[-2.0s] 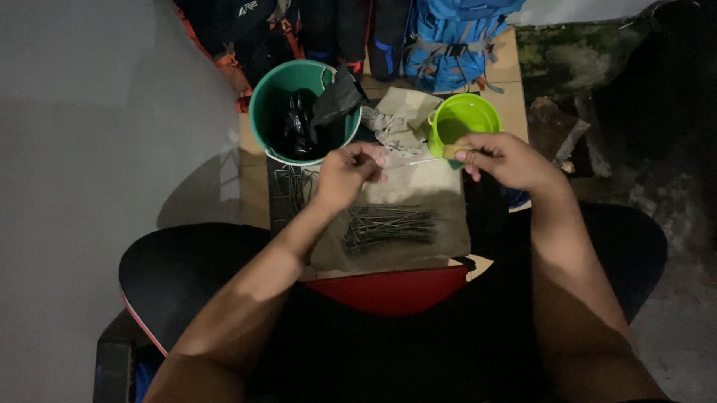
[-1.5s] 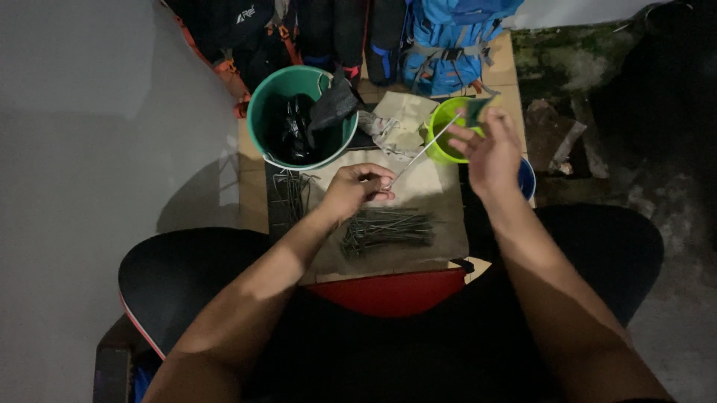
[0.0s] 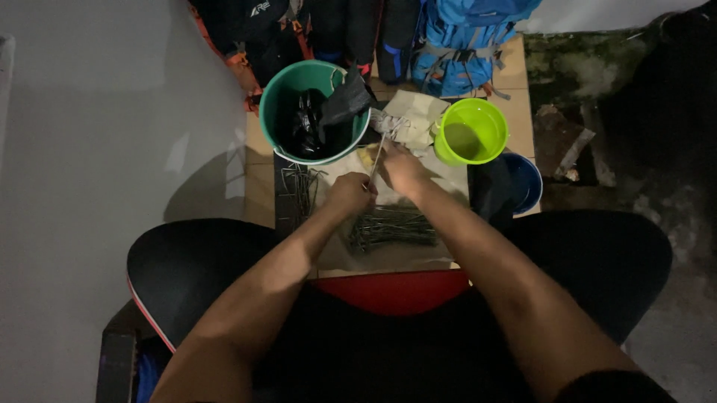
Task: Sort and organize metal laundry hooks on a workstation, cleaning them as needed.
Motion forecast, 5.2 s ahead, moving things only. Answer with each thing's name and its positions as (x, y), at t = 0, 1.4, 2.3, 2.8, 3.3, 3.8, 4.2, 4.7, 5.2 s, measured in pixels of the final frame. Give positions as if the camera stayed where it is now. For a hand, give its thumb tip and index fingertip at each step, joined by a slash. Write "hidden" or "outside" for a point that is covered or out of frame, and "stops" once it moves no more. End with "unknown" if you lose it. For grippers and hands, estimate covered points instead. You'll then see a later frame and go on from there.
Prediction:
yellow and green sponge: (370, 157) (475, 121) (461, 130) (473, 131) (483, 126) (483, 129) (482, 124) (484, 118) (478, 119)
right hand: (382, 171)/(381, 146) (475, 110)/(478, 110) (454, 143)/(465, 133) (464, 130)/(481, 114) (490, 123)/(486, 105) (483, 123)/(478, 115) (469, 133)/(477, 108) (479, 110)/(479, 114) (478, 118)/(485, 121)

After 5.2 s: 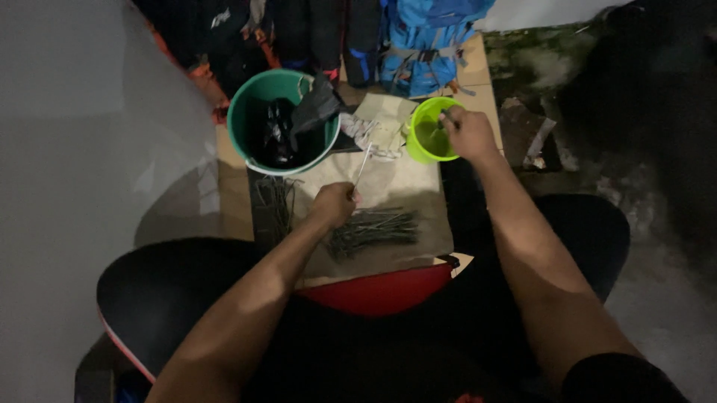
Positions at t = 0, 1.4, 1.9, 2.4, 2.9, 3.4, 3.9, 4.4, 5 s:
yellow and green sponge: (446, 120) (433, 136) (440, 158) (444, 173) (432, 173) (420, 172) (413, 191) (410, 192) (419, 151)
thin metal hook: (362, 168) (380, 170) (383, 170) (384, 169) (374, 182) (396, 182) (382, 178) (377, 176) (388, 165)
left hand: (351, 203)/(353, 195) (385, 177)/(377, 178) (378, 192)/(376, 193) (356, 165)/(357, 169) (361, 173)/(363, 173) (365, 168)/(367, 168) (347, 159)/(353, 161) (348, 160)/(352, 157) (371, 180)/(379, 171)
right hand: (446, 119)/(453, 121) (422, 151)/(435, 149) (406, 179)/(409, 182) (446, 161)/(443, 174) (385, 196)/(386, 188) (424, 171)/(421, 151) (424, 190)/(409, 179) (429, 201)/(414, 189) (425, 145)/(421, 135)

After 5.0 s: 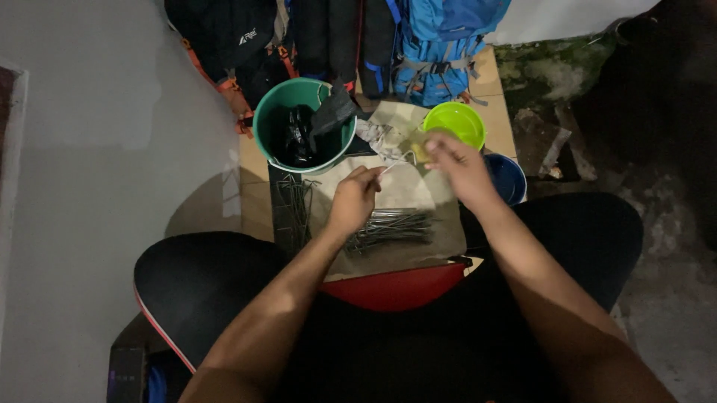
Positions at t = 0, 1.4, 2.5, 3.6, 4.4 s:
yellow and green sponge: (422, 150) (414, 152) (410, 161) (393, 165) (378, 189)
thin metal hook: (394, 166) (384, 162) (395, 180) (387, 180) (366, 184)
left hand: (378, 180)/(386, 172) (362, 188)/(374, 173) (381, 189)/(384, 187) (379, 195)/(389, 203) (370, 187)/(369, 183)
right hand: (428, 144)/(425, 136) (423, 148)/(423, 145) (410, 156)/(407, 160) (398, 156)/(397, 152) (380, 194)/(376, 186)

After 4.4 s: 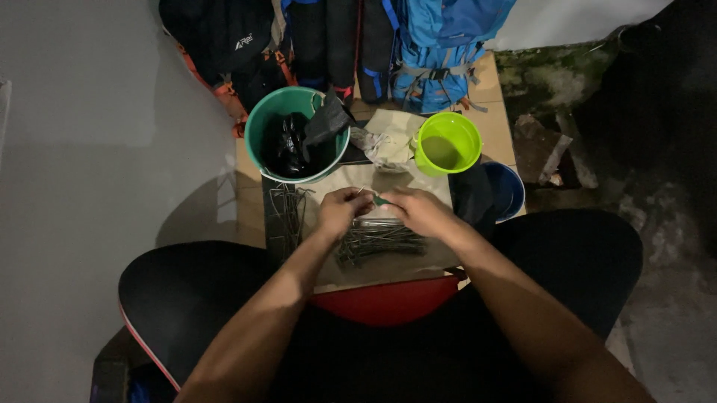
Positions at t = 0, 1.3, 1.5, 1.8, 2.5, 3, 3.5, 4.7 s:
yellow and green sponge: (381, 200) (403, 202) (400, 208) (398, 207) (375, 201) (392, 195) (421, 174) (398, 181)
thin metal hook: (369, 195) (368, 180) stops
thin metal hook: hidden hidden hidden hidden (367, 199) (373, 192) (385, 182) (372, 178)
left hand: (372, 198)/(371, 193) (359, 213)/(357, 203) (358, 222)/(356, 217) (360, 215)/(360, 209) (373, 210)/(372, 198) (363, 192)/(361, 187) (357, 189)/(358, 186) (368, 192)/(359, 177)
right hand: (382, 205)/(378, 197) (402, 212)/(405, 203) (397, 214)/(397, 203) (396, 215)/(396, 203) (375, 203)/(372, 192) (381, 199)/(381, 188) (417, 175)/(417, 167) (397, 185)/(392, 173)

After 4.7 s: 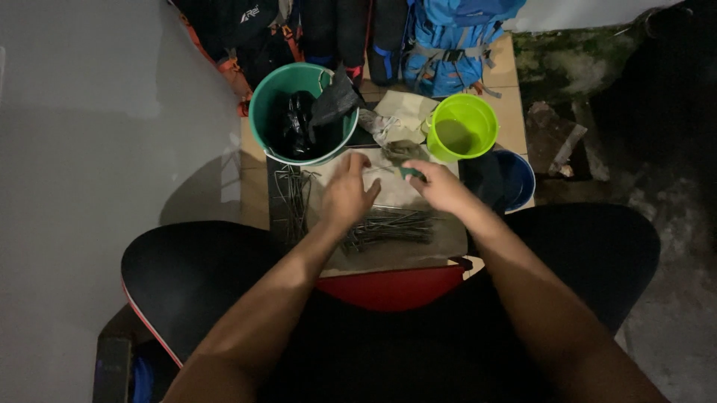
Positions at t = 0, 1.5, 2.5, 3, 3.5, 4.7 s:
yellow and green sponge: (410, 172) (454, 147) (416, 162) (411, 165) (425, 166) (402, 147)
thin metal hook: (383, 169) (424, 185) (403, 183) (386, 185) (395, 176) (388, 170)
left hand: (378, 183)/(369, 167) (396, 199)/(406, 198) (379, 199)/(387, 195) (370, 199)/(374, 197) (382, 186)/(383, 184) (387, 182)/(394, 185)
right hand: (409, 177)/(403, 163) (467, 127)/(452, 146) (418, 152)/(415, 166) (397, 163)/(398, 156) (416, 156)/(418, 149) (405, 161)/(407, 146)

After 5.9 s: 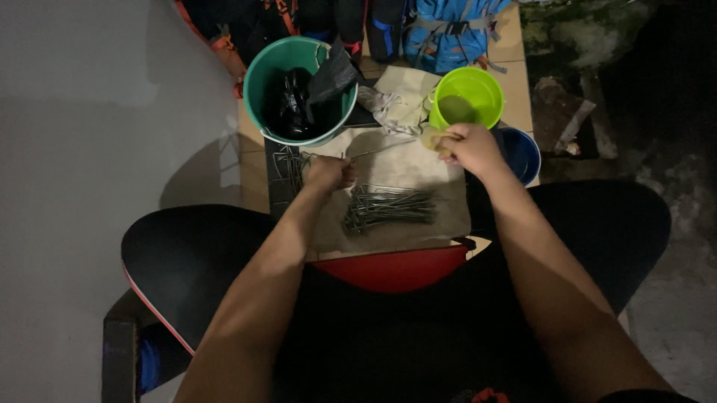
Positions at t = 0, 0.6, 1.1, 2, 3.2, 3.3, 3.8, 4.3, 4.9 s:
yellow and green sponge: (434, 139) (409, 157) (411, 160) (406, 195) (394, 165) (396, 168) (400, 176) (451, 147) (401, 167)
thin metal hook: hidden hidden hidden hidden (380, 151) (381, 153) (380, 168) (378, 160) (384, 157)
left hand: (348, 160)/(353, 167) (348, 169)/(348, 150) (352, 173)/(338, 150) (375, 205)/(368, 200) (370, 152)/(376, 149) (366, 150)/(375, 148) (374, 155)/(380, 156) (336, 144)/(345, 144) (374, 149)/(376, 147)
right hand: (440, 142)/(439, 134) (413, 159)/(410, 150) (414, 159)/(414, 153) (401, 187)/(417, 193) (395, 165)/(391, 153) (395, 171)/(391, 159) (392, 181)/(392, 164) (447, 144)/(444, 136) (393, 170)/(392, 153)

